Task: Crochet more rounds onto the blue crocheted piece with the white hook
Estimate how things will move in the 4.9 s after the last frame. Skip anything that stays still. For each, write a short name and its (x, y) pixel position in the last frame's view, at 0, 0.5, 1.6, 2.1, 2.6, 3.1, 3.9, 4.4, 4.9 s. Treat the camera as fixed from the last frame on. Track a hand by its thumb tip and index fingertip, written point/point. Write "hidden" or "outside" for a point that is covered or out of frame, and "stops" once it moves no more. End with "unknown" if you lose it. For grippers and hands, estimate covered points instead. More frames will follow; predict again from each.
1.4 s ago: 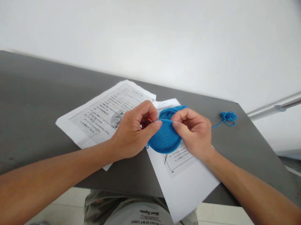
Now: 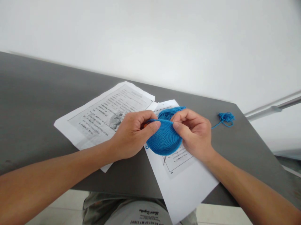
blue crocheted round piece: (164, 137) (164, 139) (164, 140) (164, 141) (165, 142) (165, 143) (165, 144) stops
left hand: (159, 123)/(157, 131) (160, 123)/(156, 133) (163, 124)/(158, 134) (164, 125)/(158, 135) (165, 126)/(158, 136) (166, 126)/(158, 137) (167, 127)/(159, 137) stops

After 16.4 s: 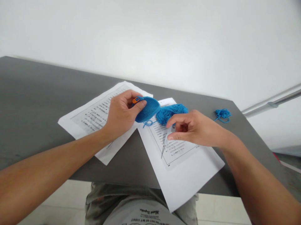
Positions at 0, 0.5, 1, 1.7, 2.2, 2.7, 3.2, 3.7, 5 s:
blue crocheted round piece: (147, 109) (147, 105) (148, 106) (153, 119) (155, 124) (163, 129) (161, 131) (162, 129) (161, 127)
white crochet hook: (166, 140) (165, 137) (179, 102) (186, 117) (166, 107) (170, 107) (168, 110) (169, 107) (170, 107)
left hand: (147, 103)/(144, 103) (148, 100)/(142, 97) (147, 99)/(141, 95) (152, 113)/(149, 111) (157, 116)/(154, 114) (148, 108)/(147, 107) (146, 101)/(141, 97) (153, 120)/(155, 115) (147, 110)/(149, 107)
right hand: (167, 137)/(169, 133) (162, 133)/(167, 132) (174, 105)/(178, 99) (182, 125)/(177, 112) (156, 117)/(165, 125) (163, 120)/(171, 126) (162, 124)/(172, 128) (163, 123)/(171, 127) (162, 121)/(173, 126)

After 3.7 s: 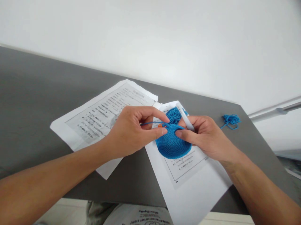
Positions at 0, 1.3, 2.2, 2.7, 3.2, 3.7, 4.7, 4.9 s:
blue crocheted round piece: (173, 141) (173, 139) (175, 143) (175, 146) (172, 146) (173, 144) (176, 152) (176, 152)
left hand: (163, 131)/(167, 125) (159, 120)/(162, 117) (163, 128)/(160, 129) (164, 134)/(165, 123) (164, 128)/(168, 132) (163, 126)/(162, 128) (170, 121)/(162, 117) (166, 114)/(162, 114)
right hand: (174, 134)/(185, 139) (174, 132)/(187, 138) (174, 131)/(184, 138) (173, 134)/(183, 142) (169, 136)/(179, 141) (171, 134)/(183, 140) (172, 138)/(184, 143) (173, 139)/(184, 143)

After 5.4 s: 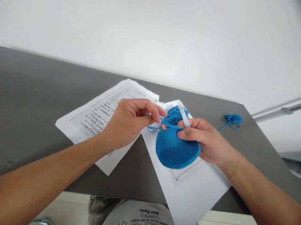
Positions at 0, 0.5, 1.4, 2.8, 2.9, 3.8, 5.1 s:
blue crocheted round piece: (177, 147) (176, 146) (171, 144) (169, 149) (169, 150) (170, 149) (174, 140)
white crochet hook: (184, 117) (185, 117) (182, 118) (181, 126) (180, 126) (180, 122) (229, 112)
left hand: (159, 119)/(159, 122) (164, 126)/(165, 127) (165, 127)/(162, 127) (165, 112)/(155, 122) (163, 106)/(153, 116) (162, 113)/(160, 97) (167, 128)/(165, 127)
right hand: (175, 134)/(186, 139) (173, 134)/(185, 141) (171, 135)/(181, 142) (173, 141)/(187, 145) (173, 142)/(189, 145) (170, 139)/(182, 146) (259, 88)/(211, 105)

